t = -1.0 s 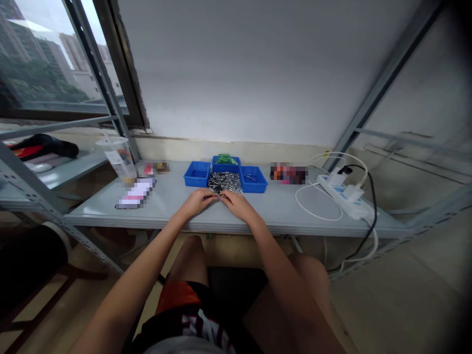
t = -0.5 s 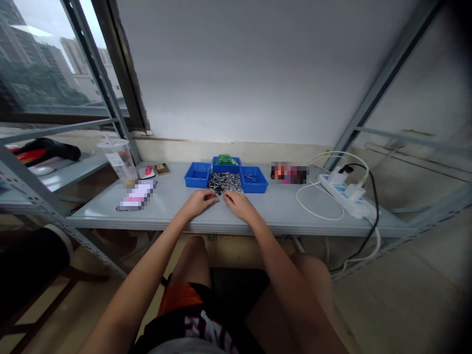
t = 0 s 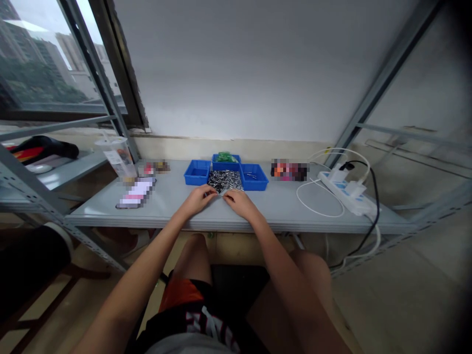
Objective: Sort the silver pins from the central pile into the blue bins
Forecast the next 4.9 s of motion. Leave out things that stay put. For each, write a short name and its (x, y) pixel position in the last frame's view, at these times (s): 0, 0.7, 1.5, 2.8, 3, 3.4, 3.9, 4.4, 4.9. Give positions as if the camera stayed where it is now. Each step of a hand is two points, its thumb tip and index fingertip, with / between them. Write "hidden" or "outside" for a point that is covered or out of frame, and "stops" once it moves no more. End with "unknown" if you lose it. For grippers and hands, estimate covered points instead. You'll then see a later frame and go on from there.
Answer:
right hand: (225, 197)/(223, 199) (227, 194)/(225, 197) (227, 193)/(224, 197) (227, 195)/(223, 191) (227, 198)/(221, 197) (227, 197)/(221, 197) (227, 197)/(220, 195) (235, 186)/(246, 171) (232, 195)/(233, 192)

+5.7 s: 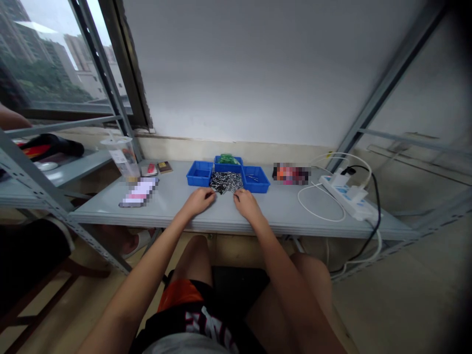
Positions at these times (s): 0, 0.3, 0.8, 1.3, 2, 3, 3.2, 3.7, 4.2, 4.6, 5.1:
silver pins: hidden (236, 192) (227, 194) (225, 195) (227, 196) (227, 195) (225, 199) (223, 197) (223, 199) (227, 195) (224, 199)
left hand: (215, 195)/(216, 199) (215, 195)/(216, 199) (218, 200)/(220, 199) (218, 201)/(219, 203) (216, 200)/(218, 202) (218, 198)/(219, 199) (219, 199)/(221, 200) (219, 197)/(218, 198) (221, 203)/(223, 203) stops
right hand: (236, 196)/(232, 197) (242, 197)/(234, 194) (230, 199)/(224, 195) (229, 200)/(224, 198) (228, 198)/(226, 201) (228, 197)/(226, 199) (227, 201)/(223, 202) (223, 202)/(221, 198) (224, 201)/(221, 202) (228, 196)/(226, 198) (226, 201)/(223, 202)

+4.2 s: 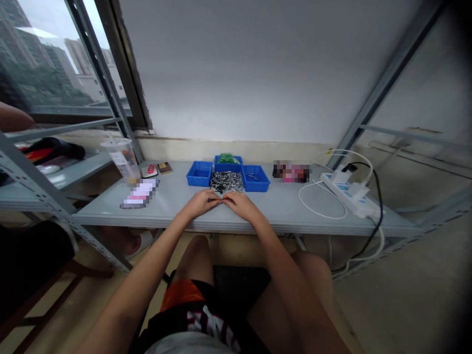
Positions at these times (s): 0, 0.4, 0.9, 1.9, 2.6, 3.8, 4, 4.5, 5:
left hand: (221, 202)/(223, 203) (219, 199)/(220, 200) (221, 202)/(223, 200) (220, 200)/(221, 199) (218, 196)/(218, 196) (217, 195)/(218, 194) (218, 196)/(220, 194) (219, 199)/(221, 197) (221, 203)/(217, 203)

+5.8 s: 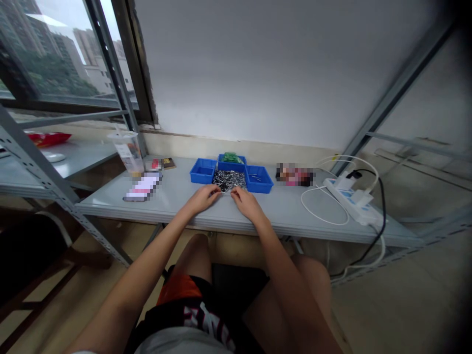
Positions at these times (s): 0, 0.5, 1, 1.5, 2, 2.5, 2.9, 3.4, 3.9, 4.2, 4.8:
silver pins: (232, 193) (228, 197) (230, 193) (231, 194) (232, 193) (228, 194) (228, 195) (244, 184) hidden hidden hidden
right hand: (232, 195)/(230, 195) (229, 199)/(226, 200) (231, 195)/(229, 197) (232, 195)/(229, 197) (233, 193)/(231, 197) (231, 198)/(227, 198) (231, 198)/(227, 198) (241, 189)/(243, 178) (244, 190)/(252, 177) (237, 194)/(236, 186) (235, 196)/(235, 194)

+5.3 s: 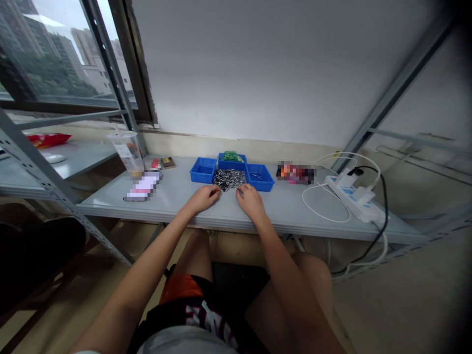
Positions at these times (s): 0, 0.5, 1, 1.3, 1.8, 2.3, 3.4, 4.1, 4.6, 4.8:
silver pins: (240, 190) (229, 191) (228, 195) (235, 194) (235, 192) (232, 194) (229, 194) stops
right hand: (238, 191)/(236, 190) (231, 193)/(227, 193) (230, 196)/(228, 198) (235, 195)/(235, 196) (235, 194)/(234, 193) (233, 196)/(231, 194) (231, 196)/(229, 196) (227, 198)/(225, 199) stops

